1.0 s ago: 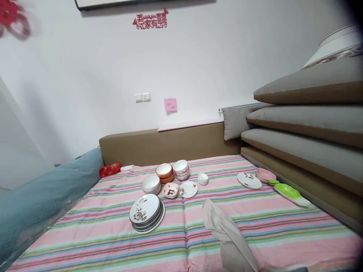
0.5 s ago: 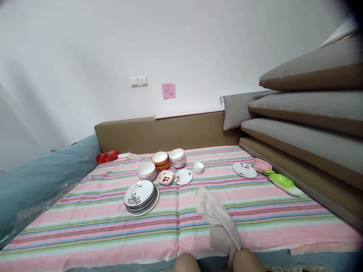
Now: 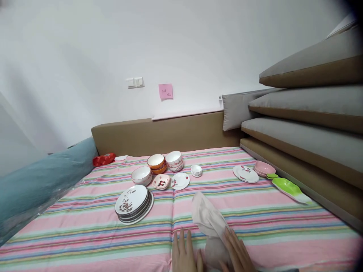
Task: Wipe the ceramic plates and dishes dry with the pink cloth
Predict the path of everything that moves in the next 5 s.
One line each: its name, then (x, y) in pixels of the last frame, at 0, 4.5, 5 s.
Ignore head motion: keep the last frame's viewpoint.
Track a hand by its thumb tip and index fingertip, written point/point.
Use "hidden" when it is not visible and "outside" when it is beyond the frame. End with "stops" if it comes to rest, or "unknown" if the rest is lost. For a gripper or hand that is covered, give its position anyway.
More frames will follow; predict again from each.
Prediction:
small white plate with red flowers: (180, 181) (210, 199) (199, 198)
pale pink cloth: (212, 228) hidden (219, 202)
left hand: (192, 250)/(190, 232) (205, 199)/(205, 206) (188, 184)/(195, 191)

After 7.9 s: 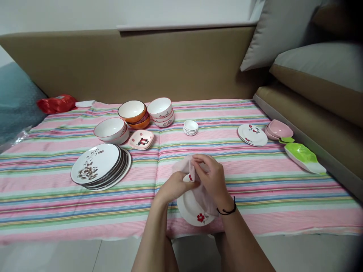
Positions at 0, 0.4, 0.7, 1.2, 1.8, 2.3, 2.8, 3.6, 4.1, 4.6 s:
small white plate with red flowers: (196, 200) (192, 182) (190, 192) (188, 177) (188, 190) (185, 185) (185, 164) (192, 194) (182, 162) (193, 198)
pale pink cloth: (201, 187) (194, 177) (198, 186) (200, 179) (199, 186) (195, 181) (194, 173) (200, 188) (196, 177) (202, 191)
left hand: (197, 182)/(198, 182) (186, 161)/(185, 176) (190, 167)/(190, 182) (177, 155)/(184, 168) (179, 161)/(185, 176) (175, 158)/(181, 171) (166, 154)/(179, 158) (186, 162)/(191, 177) (162, 150)/(174, 156) (186, 163)/(188, 178)
right hand: (196, 161)/(192, 158) (195, 162)/(191, 159) (189, 172)/(182, 166) (199, 157)/(206, 169) (191, 164)/(194, 173) (191, 157)/(198, 168) (201, 154)/(197, 154) (192, 165)/(200, 174) (200, 155)/(201, 165) (192, 167)/(198, 175)

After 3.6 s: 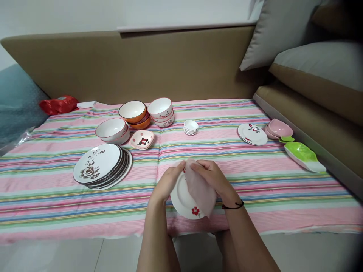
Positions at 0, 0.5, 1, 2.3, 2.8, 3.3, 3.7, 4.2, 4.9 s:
small white plate with red flowers: (192, 193) (183, 161) (193, 197) (186, 174) (178, 163) (189, 178) (190, 185) (177, 160) (191, 179)
pale pink cloth: (200, 187) (196, 176) (202, 190) (195, 178) (194, 175) (198, 178) (194, 185) (193, 173) (200, 181)
left hand: (186, 161)/(191, 176) (162, 150)/(174, 155) (186, 162)/(188, 178) (169, 155)/(171, 175) (156, 152)/(170, 162) (174, 155)/(176, 174) (183, 160)/(180, 179) (156, 150)/(169, 157) (179, 156)/(182, 172)
right hand: (192, 164)/(200, 174) (200, 155)/(201, 164) (192, 167)/(198, 175) (194, 156)/(201, 165) (191, 160)/(191, 158) (194, 159)/(203, 166) (183, 170)/(190, 168) (192, 159)/(200, 164) (194, 161)/(210, 167)

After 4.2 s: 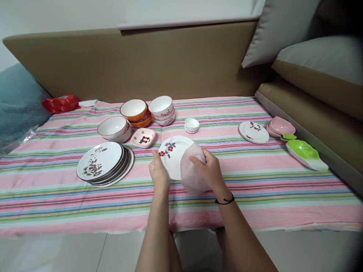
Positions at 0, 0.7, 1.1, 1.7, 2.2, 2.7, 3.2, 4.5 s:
small white plate with red flowers: (178, 158) (191, 176) (191, 193) (185, 163) (186, 163) (191, 196) (188, 161) (191, 182)
pale pink cloth: (194, 171) (200, 178) (199, 188) (198, 170) (197, 169) (198, 191) (201, 172) (198, 180)
left hand: (157, 148)/(170, 155) (179, 153)/(183, 169) (189, 161)/(190, 175) (165, 149)/(176, 155) (166, 148)/(177, 156) (188, 161)/(193, 175) (173, 148)/(180, 155) (185, 158)/(188, 172)
right hand: (193, 156)/(200, 161) (195, 159)/(210, 164) (185, 172)/(197, 173) (196, 154)/(203, 161) (196, 153)/(203, 160) (185, 173)/(194, 175) (199, 153)/(207, 160) (190, 161)/(201, 165)

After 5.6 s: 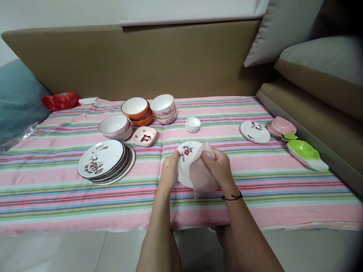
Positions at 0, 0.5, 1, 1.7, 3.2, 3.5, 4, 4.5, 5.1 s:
small white plate with red flowers: (193, 164) (197, 172) (186, 162) (188, 162) (196, 183) (194, 176) (185, 161) (189, 161) (197, 166)
pale pink cloth: (203, 172) (200, 175) (202, 175) (203, 175) (203, 182) (202, 178) (202, 175) (203, 176) (202, 171)
left hand: (180, 150)/(184, 165) (185, 152)/(187, 168) (171, 147)/(179, 156) (174, 147)/(180, 156) (190, 157)/(189, 173) (185, 155)/(184, 169) (168, 149)/(173, 162) (174, 148)/(177, 162) (181, 151)/(183, 165)
right hand: (201, 153)/(210, 160) (193, 157)/(202, 158) (193, 162)/(197, 155) (194, 161)/(198, 157) (194, 161)/(208, 163) (195, 158)/(206, 162) (194, 161)/(195, 152) (195, 161)/(203, 161) (196, 155)/(201, 154)

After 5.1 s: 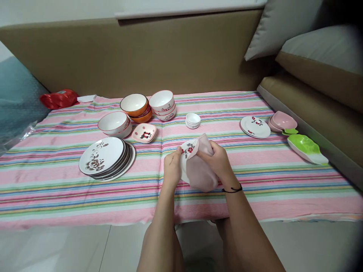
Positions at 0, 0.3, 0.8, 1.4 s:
small white plate with red flowers: (196, 162) (185, 156) (194, 175) hidden
pale pink cloth: (202, 166) (203, 172) (200, 176) (200, 172)
left hand: (181, 147)/(183, 161) (169, 143)/(176, 152) (190, 152)/(192, 166) unknown
right hand: (195, 151)/(201, 149) (195, 160)/(196, 154) (192, 156)/(204, 159) (193, 157)/(193, 152)

